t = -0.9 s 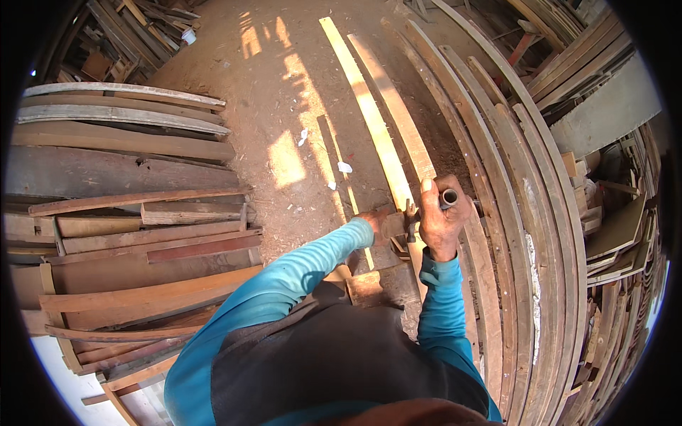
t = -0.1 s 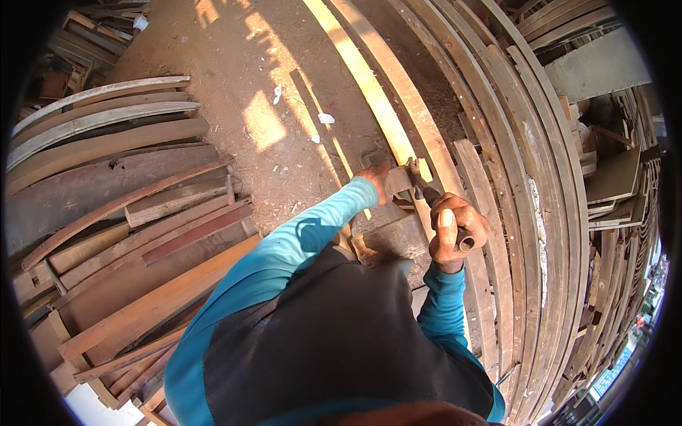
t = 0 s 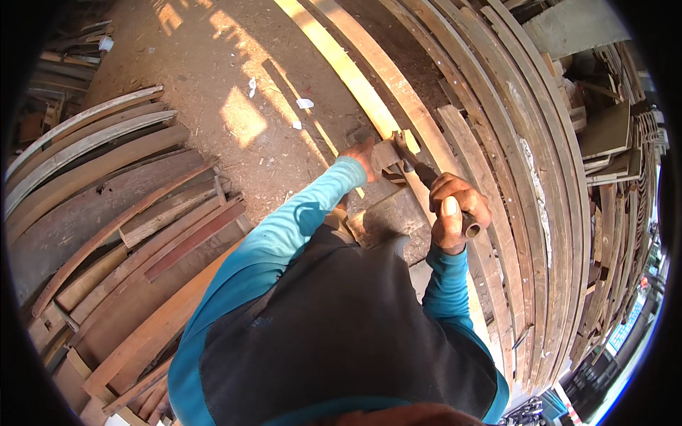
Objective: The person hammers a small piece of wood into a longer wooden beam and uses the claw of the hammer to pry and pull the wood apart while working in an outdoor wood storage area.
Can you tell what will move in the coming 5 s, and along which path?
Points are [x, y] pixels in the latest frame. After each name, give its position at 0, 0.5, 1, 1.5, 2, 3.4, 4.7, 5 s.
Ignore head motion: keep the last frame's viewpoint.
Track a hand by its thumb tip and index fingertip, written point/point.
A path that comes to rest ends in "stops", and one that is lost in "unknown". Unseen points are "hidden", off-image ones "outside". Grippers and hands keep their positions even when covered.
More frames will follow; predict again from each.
claw hammer with metal pipe handle: [426, 176] [435, 314] [406, 363] [404, 383] [438, 371] [489, 419] [511, 396] [508, 396]
small wooden block: [384, 155] [397, 174] [449, 292] [498, 297] [507, 288] stops
long pale wooden beam: [422, 196] [422, 196] [422, 196] [422, 196] [463, 285] [460, 281] [448, 272] [449, 271]
left hand: [377, 175]/[368, 142] [373, 172]/[377, 181] [430, 295]/[431, 266] [479, 290]/[500, 275] [456, 302]/[483, 299] [459, 306]/[478, 293] [454, 295]/[467, 285] [450, 288]/[465, 274]
right hand: [447, 195]/[450, 208] [429, 306]/[432, 317] [404, 361]/[406, 361] [413, 378]/[403, 381] [445, 366]/[438, 367] outside [524, 399]/[517, 400] [520, 402]/[512, 401]

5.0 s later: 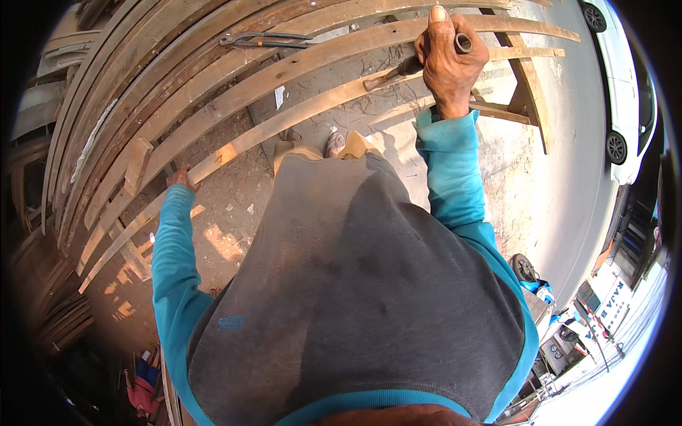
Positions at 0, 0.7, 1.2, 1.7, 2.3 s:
claw hammer with metal pipe handle: [410, 66] [378, 80] [365, 104] [239, 143] [159, 215]
left hand: [199, 188]/[187, 167] [196, 185]/[185, 165] [200, 183]/[189, 161] [206, 177]/[190, 159] [236, 160]/[249, 151]
right hand: [461, 16]/[456, 45] [421, 25]/[422, 52] [447, 27]/[435, 53] [253, 62]/[268, 80] [121, 205]/[147, 188]

